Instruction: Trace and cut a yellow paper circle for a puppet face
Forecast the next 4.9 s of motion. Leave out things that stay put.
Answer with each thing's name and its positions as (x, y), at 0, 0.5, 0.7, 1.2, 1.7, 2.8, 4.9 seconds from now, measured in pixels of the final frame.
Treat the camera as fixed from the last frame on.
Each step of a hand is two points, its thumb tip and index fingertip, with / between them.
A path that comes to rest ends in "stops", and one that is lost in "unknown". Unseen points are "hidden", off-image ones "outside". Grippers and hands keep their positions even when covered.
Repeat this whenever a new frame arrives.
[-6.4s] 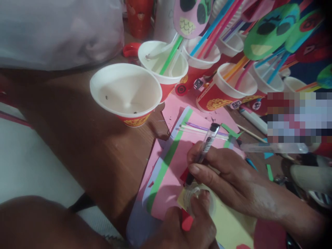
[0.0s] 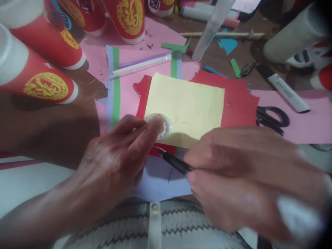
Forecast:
small clear tape roll: (160, 127) (160, 127) (160, 127) (160, 127) (160, 127) (112, 107) (103, 77)
pen with black grip: (184, 175) (218, 196) (183, 195) (179, 201) (229, 168) (205, 101) (209, 102)
left hand: (143, 145)/(164, 122) (138, 144)/(161, 126) (140, 148)/(158, 132) (140, 151)/(159, 131) (136, 140)/(160, 124) (72, 102)/(88, 110) (127, 144)/(142, 154)

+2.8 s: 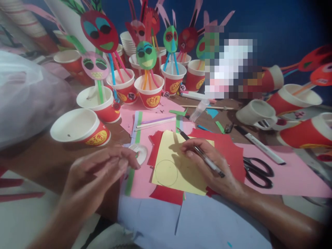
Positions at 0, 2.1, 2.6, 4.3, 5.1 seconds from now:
yellow paper sheet: (179, 165) (179, 165) (179, 165) (186, 169) (162, 49)
small clear tape roll: (138, 154) (131, 134) stops
pen with black grip: (202, 154) (207, 154) (216, 141) (221, 140) (213, 95)
left hand: (128, 158)/(134, 163) (154, 188)/(160, 196) (145, 154)/(151, 151) (171, 167)/(154, 167) (167, 95)/(167, 98)
right hand: (189, 151)/(184, 149) (200, 153)/(183, 151) (211, 141)/(197, 141) (207, 142)/(200, 140) (224, 121)/(213, 113)

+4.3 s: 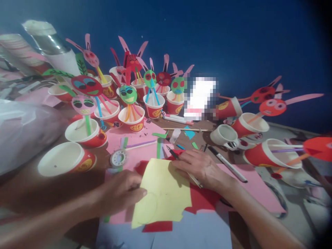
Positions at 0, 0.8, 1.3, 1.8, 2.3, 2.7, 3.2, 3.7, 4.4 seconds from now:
yellow paper sheet: (163, 192) (136, 96) (147, 113) (132, 133) (132, 141) (133, 142) (130, 146) (132, 150) (140, 155)
pen with black grip: (186, 169) (170, 141) (170, 141) (170, 141) (170, 141) (170, 141) (170, 141) hidden hidden
black-handled scissors: (225, 196) (225, 196) (225, 196) (225, 196) (216, 186) (213, 181) (217, 184) (208, 174) (181, 145)
red paper sheet: (197, 197) (197, 197) (197, 197) (164, 191) (151, 196) stops
left hand: (146, 195)/(129, 198) (134, 145)/(134, 146) (145, 158)/(145, 165) (128, 156)/(129, 170) (130, 161)/(125, 180) (135, 162)/(125, 185) (133, 164)/(137, 176) (136, 168)/(138, 182) (146, 172)/(156, 179)
right hand: (180, 167)/(175, 166) (195, 147)/(187, 139) (215, 149)/(216, 152) (204, 165)/(205, 168) (201, 161)/(200, 163) (220, 184)/(214, 175) (228, 189)/(216, 180) unknown

